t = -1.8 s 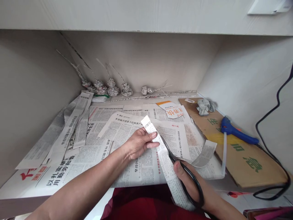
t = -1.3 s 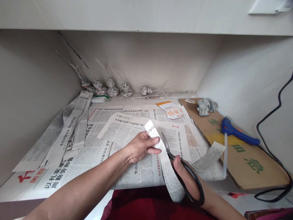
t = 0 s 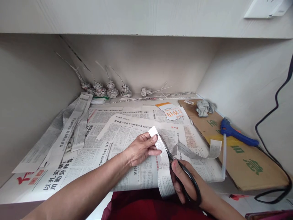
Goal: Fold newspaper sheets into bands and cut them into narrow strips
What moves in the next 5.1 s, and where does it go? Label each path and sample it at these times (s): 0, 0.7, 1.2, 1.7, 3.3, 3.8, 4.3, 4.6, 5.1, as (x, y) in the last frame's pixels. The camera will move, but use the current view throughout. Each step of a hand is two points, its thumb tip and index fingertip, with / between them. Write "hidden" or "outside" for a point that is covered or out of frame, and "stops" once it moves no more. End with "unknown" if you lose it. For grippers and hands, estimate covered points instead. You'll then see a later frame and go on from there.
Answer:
black-handled scissors: (176, 165) (176, 164) (186, 156) (185, 118) (182, 120) stops
layered newspaper strip: (163, 166) (163, 170) (165, 168) (149, 167) hidden hidden (80, 130) (82, 123) (82, 123)
newspaper sheet with headline: (136, 131) (136, 131) (136, 131) (136, 131) (136, 131) (136, 131) (136, 131) (141, 135) (137, 144)
left hand: (161, 139)/(162, 138) (166, 152)/(166, 148) (164, 147)/(164, 145) (155, 131)/(155, 134) unknown
right hand: (170, 161)/(173, 180) (172, 155)/(169, 178) (187, 155)/(179, 173) (184, 122)/(188, 121) (174, 124)/(176, 123) (174, 124)/(176, 123) (174, 125)/(175, 123) (173, 126)/(175, 122) (167, 132)/(166, 127)

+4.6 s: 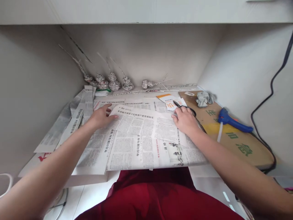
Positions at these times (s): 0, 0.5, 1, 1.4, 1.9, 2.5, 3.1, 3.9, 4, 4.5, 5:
newspaper sheet with headline: (143, 122) (139, 129) (136, 132) (137, 136) (134, 137) (140, 134) (137, 132) stops
left hand: (119, 116)/(112, 105) (111, 128)/(105, 114) (104, 135)/(100, 125) (92, 135)/(92, 127) (97, 146)/(97, 134) (113, 147)/(113, 136) (153, 154)/(156, 140) (142, 149)/(149, 143) (142, 149)/(149, 143) (120, 146)/(126, 142) (117, 147)/(126, 141)
right hand: (172, 116)/(175, 112) (167, 120)/(166, 116) (163, 151)/(162, 138) (163, 152)/(162, 138) (172, 145)/(172, 134) (187, 132)/(185, 129) (181, 142)/(177, 141) (162, 156)/(162, 145) (161, 152)/(158, 146) (172, 147)/(165, 147) (166, 149)/(161, 144)

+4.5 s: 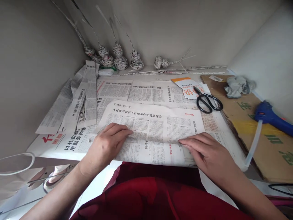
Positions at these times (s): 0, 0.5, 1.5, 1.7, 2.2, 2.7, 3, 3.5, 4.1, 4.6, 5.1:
left hand: (126, 136)/(133, 132) (123, 137)/(134, 132) (131, 125)/(127, 127) (131, 125)/(125, 125) (131, 126)/(125, 125) (127, 125)/(121, 125) (125, 123)/(119, 127) (125, 126)/(119, 125) stops
right hand: (190, 145)/(180, 143) (181, 146)/(175, 139) (177, 134)/(187, 138) (178, 132)/(190, 136) (176, 132)/(190, 135) (177, 132)/(190, 135) stops

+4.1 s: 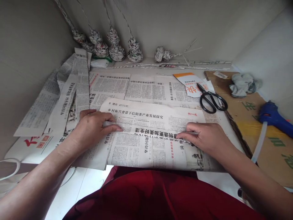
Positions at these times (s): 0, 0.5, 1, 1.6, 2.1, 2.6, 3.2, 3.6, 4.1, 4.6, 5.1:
newspaper sheet with headline: (149, 120) (148, 121) (150, 123) (150, 124) (152, 123) (153, 123) (151, 124) stops
left hand: (121, 127)/(114, 125) (120, 125)/(114, 124) (121, 126)/(114, 125) (121, 125)/(115, 124) (113, 123)/(102, 113) (105, 120)/(95, 109) (98, 128)/(108, 125) (123, 160)/(126, 130) (128, 168)/(124, 130) (125, 164)/(113, 128) (121, 160)/(102, 126)

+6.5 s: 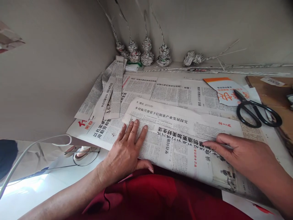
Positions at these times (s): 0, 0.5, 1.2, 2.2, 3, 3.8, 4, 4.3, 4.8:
left hand: (154, 170)/(147, 127) (158, 172)/(159, 130) (161, 169)/(174, 137) (176, 173)/(184, 142) (173, 167)/(194, 146) (176, 164)/(191, 146) (176, 166)/(191, 146) (176, 171)/(192, 146) (168, 182)/(161, 131)
right hand: (206, 144)/(226, 152) (207, 143)/(225, 152) (206, 141)/(226, 153) (212, 142)/(235, 155) (219, 144)/(230, 150) (187, 173)/(204, 144) (211, 179)/(243, 155) (214, 188)/(258, 159) (194, 178)/(218, 151)

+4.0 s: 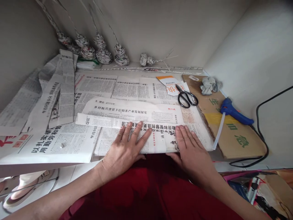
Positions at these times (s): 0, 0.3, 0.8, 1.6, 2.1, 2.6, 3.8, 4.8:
left hand: (142, 152)/(150, 130) (143, 156)/(150, 130) (133, 167)/(123, 124) (125, 152)/(121, 120) (139, 153)/(136, 122) (140, 153)/(136, 122) (144, 160)/(139, 124) (122, 156)/(114, 119)
right hand: (166, 150)/(179, 126) (167, 156)/(184, 125) (155, 155)/(164, 127) (181, 130)/(181, 118) (149, 122)/(157, 122) (139, 126)/(147, 125) (181, 120)/(185, 126) (169, 149)/(179, 123)

